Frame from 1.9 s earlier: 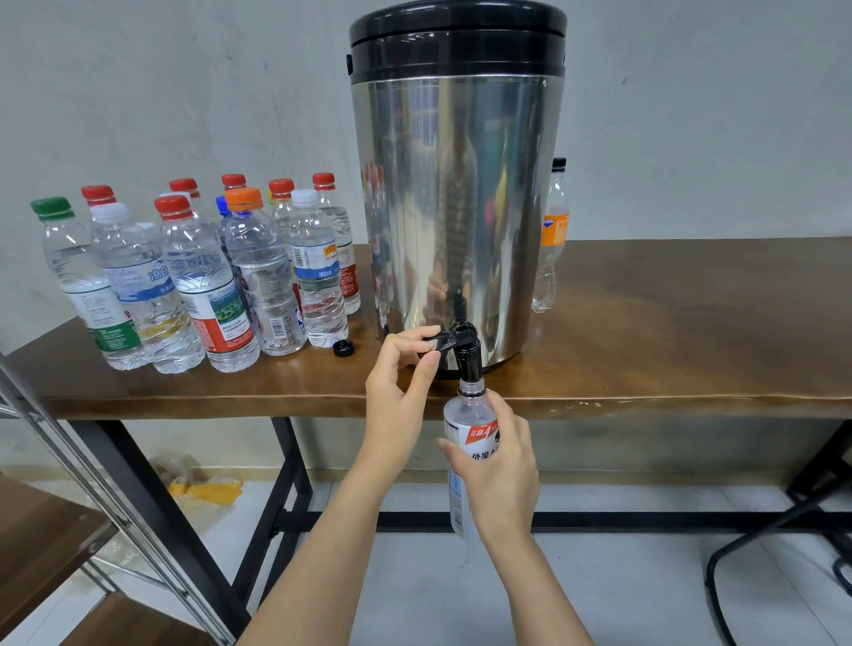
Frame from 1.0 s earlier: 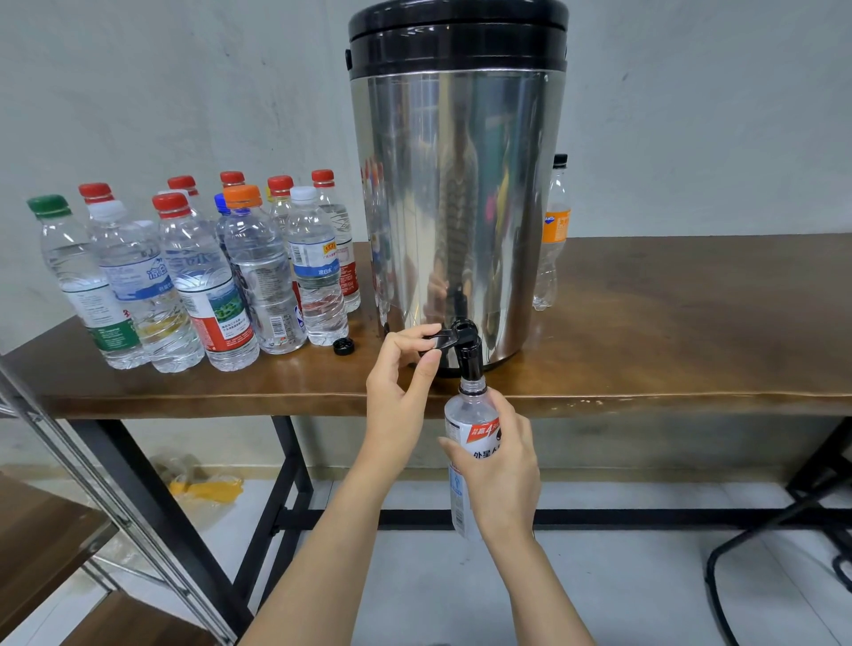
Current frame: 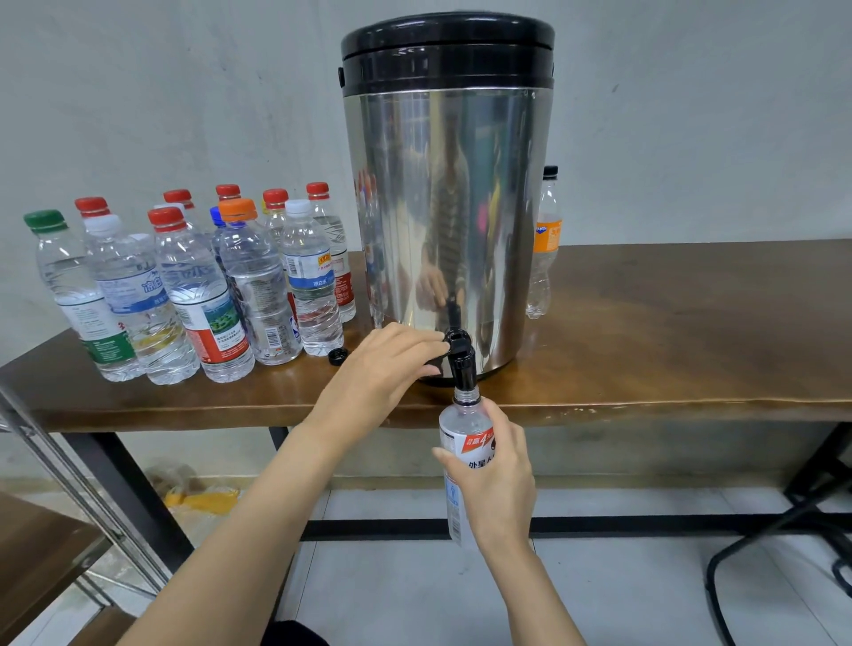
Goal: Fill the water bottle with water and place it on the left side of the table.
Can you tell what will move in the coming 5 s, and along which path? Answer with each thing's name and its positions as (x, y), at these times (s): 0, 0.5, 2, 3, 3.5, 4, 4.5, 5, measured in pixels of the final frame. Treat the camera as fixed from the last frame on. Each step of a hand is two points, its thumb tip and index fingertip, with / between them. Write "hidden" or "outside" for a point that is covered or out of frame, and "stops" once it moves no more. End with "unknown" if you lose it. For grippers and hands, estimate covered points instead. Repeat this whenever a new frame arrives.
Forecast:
white-labeled plastic bottle: (467, 465) (468, 467) (334, 325) (285, 313) stops
plain black bottle cap: (338, 356) hidden hidden (244, 223) (276, 232) stops
black dispenser tap lever: (441, 345) (461, 328) (454, 321) stops
left hand: (435, 365)/(442, 345) (471, 324)/(482, 327) (339, 353)/(355, 329) (275, 246)/(251, 205) (296, 230)/(279, 210) (278, 212)/(278, 191) (260, 167)/(273, 188) (290, 226)/(265, 202)
right hand: (436, 447)/(482, 397) (436, 448)/(482, 398) (315, 320)/(359, 257) (259, 304)/(301, 243) stops

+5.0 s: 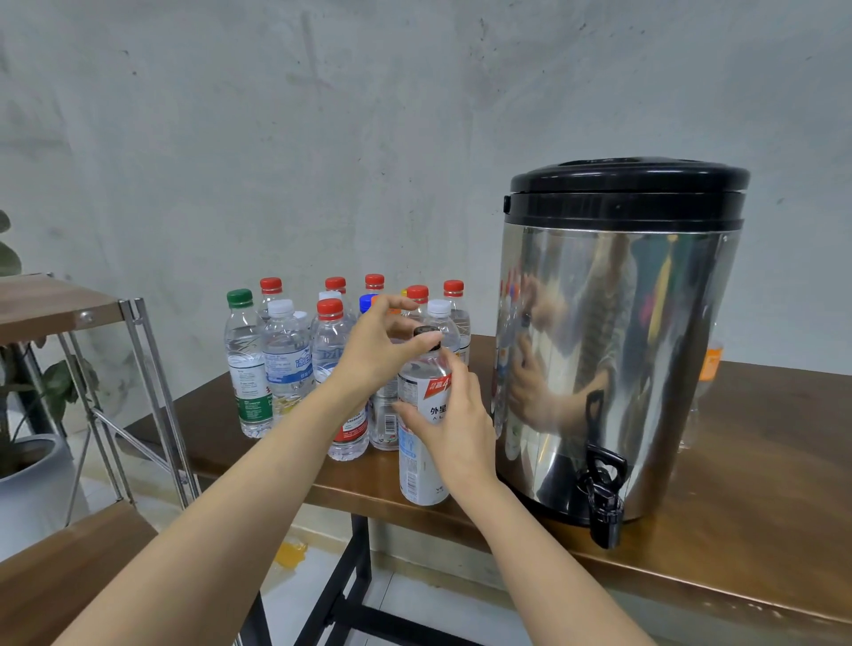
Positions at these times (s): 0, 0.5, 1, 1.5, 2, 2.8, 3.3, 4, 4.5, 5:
white-labeled plastic bottle: (425, 424) (424, 417) (366, 405) (370, 403) (374, 394) (377, 386) stops
plain black bottle cap: (427, 336) (423, 335) (363, 328) (367, 326) (371, 321) (375, 316) stops
left hand: (437, 332)/(417, 306) (353, 381)/(342, 357) (336, 422)/(272, 390) (345, 427)/(261, 380) (348, 423)/(264, 379) (344, 416)/(269, 380) (388, 489)/(391, 480) (772, 579)/(764, 555) (761, 497)/(735, 467) (756, 499)/(726, 477)
right hand: (394, 399)/(442, 345) (407, 462)/(461, 390) (350, 456)/(428, 374) (341, 449)/(438, 378) (338, 433)/(427, 372) (343, 431)/(422, 370) (426, 537)/(420, 508) (812, 565)/(804, 547) (762, 427)/(779, 395) (655, 397)/(687, 361)

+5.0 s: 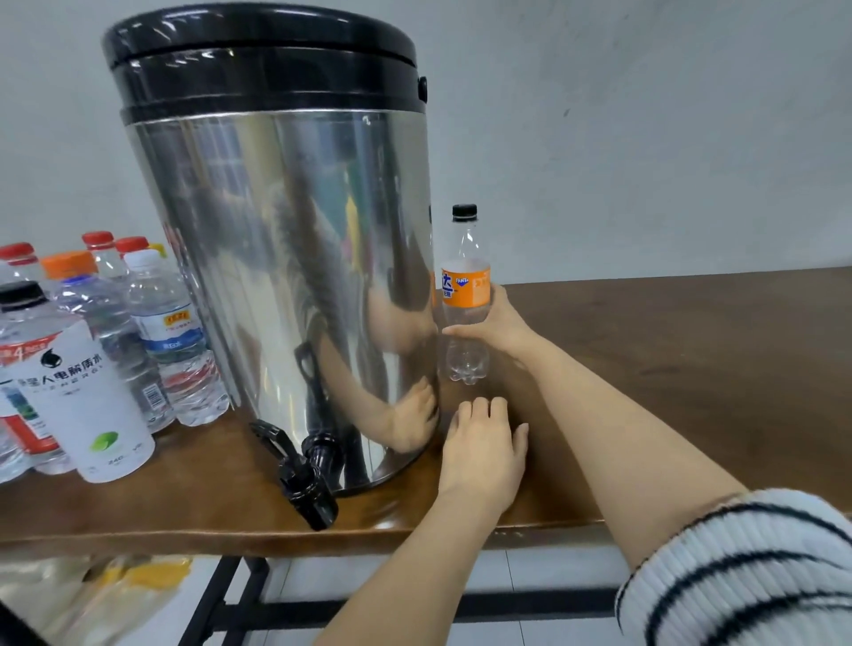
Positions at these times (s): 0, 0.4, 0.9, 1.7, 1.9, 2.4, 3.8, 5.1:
orange-labeled Fanta bottle: (466, 298) (519, 288) (547, 369) outside (75, 628) (40, 639) outside outside
black cap with blue logo: (465, 212) (526, 187) (553, 198) outside outside (2, 465) hidden (93, 525)
left hand: (521, 417)/(503, 400) (519, 414)/(503, 398) (476, 368)/(489, 359) (133, 403)/(156, 410) (109, 387)/(136, 402) (15, 434)/(59, 395) (161, 435)/(170, 422) (277, 455)/(295, 403)
right hand: (440, 332)/(479, 288) (484, 313)/(511, 286) (495, 402)/(541, 333) outside/(128, 516) (48, 638)/(131, 506) outside/(113, 507) outside/(187, 522) (311, 642)/(375, 559)

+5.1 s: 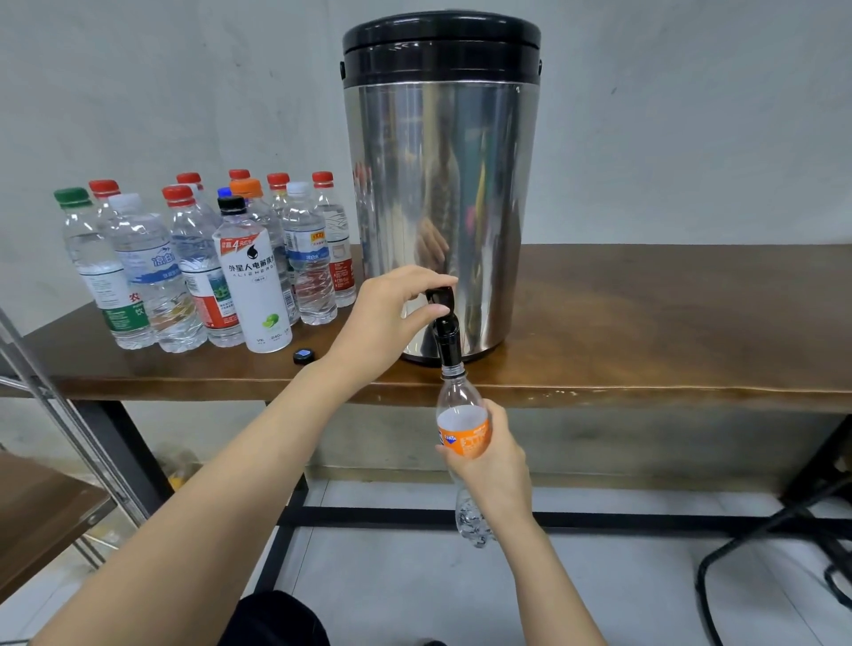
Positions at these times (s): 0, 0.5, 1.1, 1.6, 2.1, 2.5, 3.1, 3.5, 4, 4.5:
orange-labeled Fanta bottle: (465, 445) (457, 444) (455, 444) (453, 442) (455, 438) (448, 438) (444, 438) (449, 438) (455, 438) (456, 439)
black dispenser tap lever: (439, 298) (440, 302) (433, 317) (424, 338) (423, 333) (421, 325) (415, 326) (419, 326) (428, 329) (428, 328)
left hand: (441, 307)/(453, 275) (448, 327)/(448, 285) (445, 326)/(421, 319) (441, 343)/(419, 348) (434, 337)/(419, 345) (415, 332)/(413, 337) (408, 334)/(413, 339) (413, 335)/(415, 341) (423, 338)/(426, 343) (424, 339)/(426, 343)
right hand: (437, 444)/(474, 402) (427, 443)/(467, 401) (425, 441)/(466, 400) (424, 440)/(465, 399) (426, 437)/(468, 396) (413, 431)/(464, 391) (411, 434)/(461, 393) (417, 436)/(464, 392) (425, 436)/(471, 392) (425, 437)/(472, 392)

